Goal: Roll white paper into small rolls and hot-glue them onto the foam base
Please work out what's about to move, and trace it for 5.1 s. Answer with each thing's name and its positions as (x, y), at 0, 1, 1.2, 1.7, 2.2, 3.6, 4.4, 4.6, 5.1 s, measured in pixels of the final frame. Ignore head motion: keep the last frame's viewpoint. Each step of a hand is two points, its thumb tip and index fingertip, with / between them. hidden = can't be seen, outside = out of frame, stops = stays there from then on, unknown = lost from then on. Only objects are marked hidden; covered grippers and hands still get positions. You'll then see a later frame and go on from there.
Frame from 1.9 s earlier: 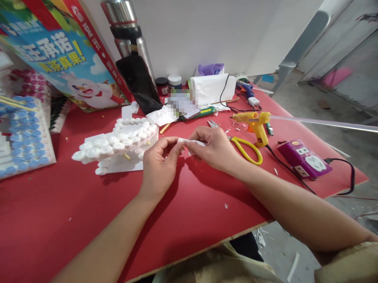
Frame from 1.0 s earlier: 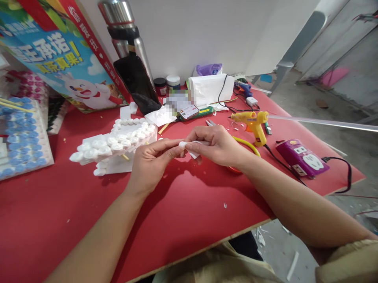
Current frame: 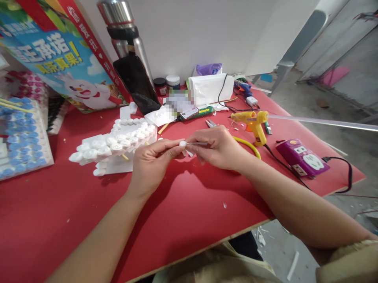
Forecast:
right hand: (186, 147)/(187, 154) (187, 132)/(178, 143) (185, 135)/(181, 144) (181, 143)/(191, 154) (184, 149)/(185, 156) (187, 149)/(186, 155) (185, 141)/(184, 148) (181, 146)/(183, 149) (187, 147)/(189, 151)

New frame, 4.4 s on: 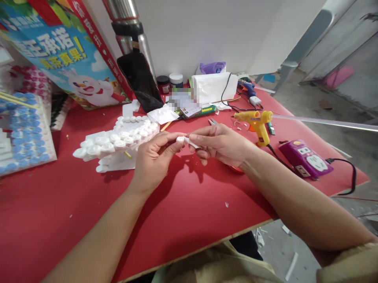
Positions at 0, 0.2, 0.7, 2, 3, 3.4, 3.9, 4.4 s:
left hand: (184, 141)/(188, 137) (184, 142)/(186, 137) (187, 143)/(184, 138) (185, 143)/(184, 145) (189, 143)/(188, 141) (189, 148)/(185, 138) (191, 146)/(187, 139) (190, 143)/(191, 142)
right hand: (189, 139)/(187, 146) (185, 143)/(186, 147) (191, 145)/(192, 149) (187, 152)/(191, 147) (190, 144)/(193, 147) (187, 146)/(190, 150) (188, 143)/(190, 148) (193, 143)/(196, 151)

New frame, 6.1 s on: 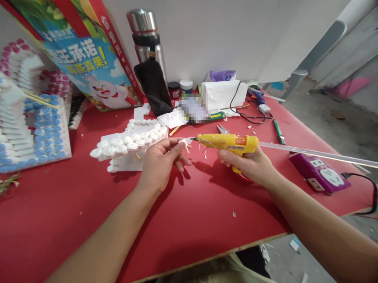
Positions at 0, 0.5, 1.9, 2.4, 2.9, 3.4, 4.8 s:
left hand: (188, 143)/(186, 145) (190, 143)/(187, 146) (191, 145)/(189, 147) (189, 143)/(187, 146) (191, 144)/(188, 147) (189, 143)/(188, 147) (189, 151)/(190, 150)
right hand: (219, 153)/(219, 158) (215, 156)/(213, 156) (215, 155)/(210, 149) (214, 158)/(211, 155) (215, 155)/(211, 150) (214, 158)/(212, 156) unknown

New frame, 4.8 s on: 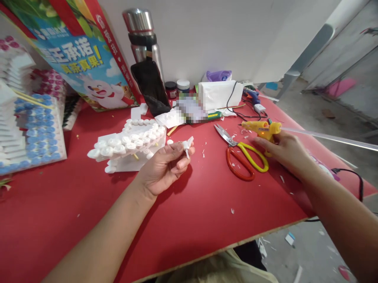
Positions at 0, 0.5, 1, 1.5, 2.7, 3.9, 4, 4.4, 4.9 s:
white paper strip rolled into a small roll: (187, 145) (191, 144) (190, 144) (190, 144) (190, 147) (190, 150) (190, 150) (190, 146) (196, 148)
left hand: (188, 150)/(188, 149) (192, 145)/(193, 148) (194, 144)/(192, 144) (195, 144)/(191, 146) (199, 152)/(189, 146) (202, 155)/(189, 152) (201, 154)/(188, 151) (195, 147)/(190, 146) (199, 150)/(200, 144)

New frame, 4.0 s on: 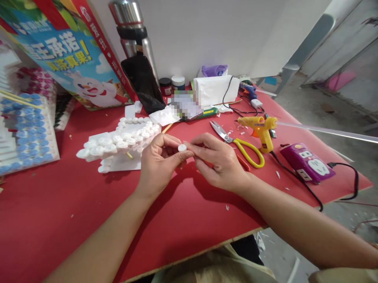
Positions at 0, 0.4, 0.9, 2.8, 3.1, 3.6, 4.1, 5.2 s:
white paper strip rolled into a small roll: (182, 148) (182, 144) (188, 145) (189, 145) (191, 146) (193, 146) (194, 148) (168, 134)
scissors with red and yellow handles: (234, 142) (234, 142) (234, 142) (240, 158) (219, 163) (215, 164) (215, 167) (224, 193)
left hand: (193, 152)/(181, 149) (187, 145)/(182, 144) (191, 148)/(192, 141) (190, 149)/(189, 145) (192, 150)/(188, 145) (193, 151)/(190, 148) (195, 152)/(192, 150) (170, 136)/(170, 130)
right hand: (198, 159)/(182, 150) (204, 151)/(187, 143) (201, 145)/(198, 144) (229, 174)/(232, 152) (209, 195)/(217, 158) (204, 186)/(210, 158) (206, 178)/(209, 162) (222, 201)/(223, 186)

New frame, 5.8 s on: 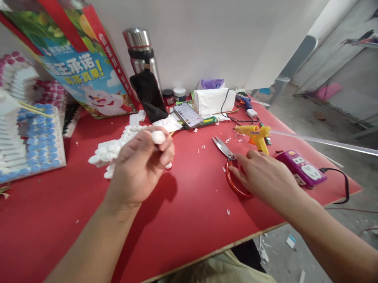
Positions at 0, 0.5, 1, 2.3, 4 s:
white paper strip rolled into a small roll: (158, 137) (201, 192) (114, 188) hidden hidden
foam base with white paper rolls: (115, 149) (115, 149) (115, 149) (130, 150) (137, 170)
left hand: (159, 132)/(165, 139) (202, 189)/(206, 196) (120, 195)/(116, 177) (104, 150)/(100, 149) (120, 174)/(114, 165)
right hand: (232, 165)/(242, 165) (177, 164)/(165, 151) (145, 185)/(144, 160) (162, 166)/(165, 157) (181, 127)/(175, 128)

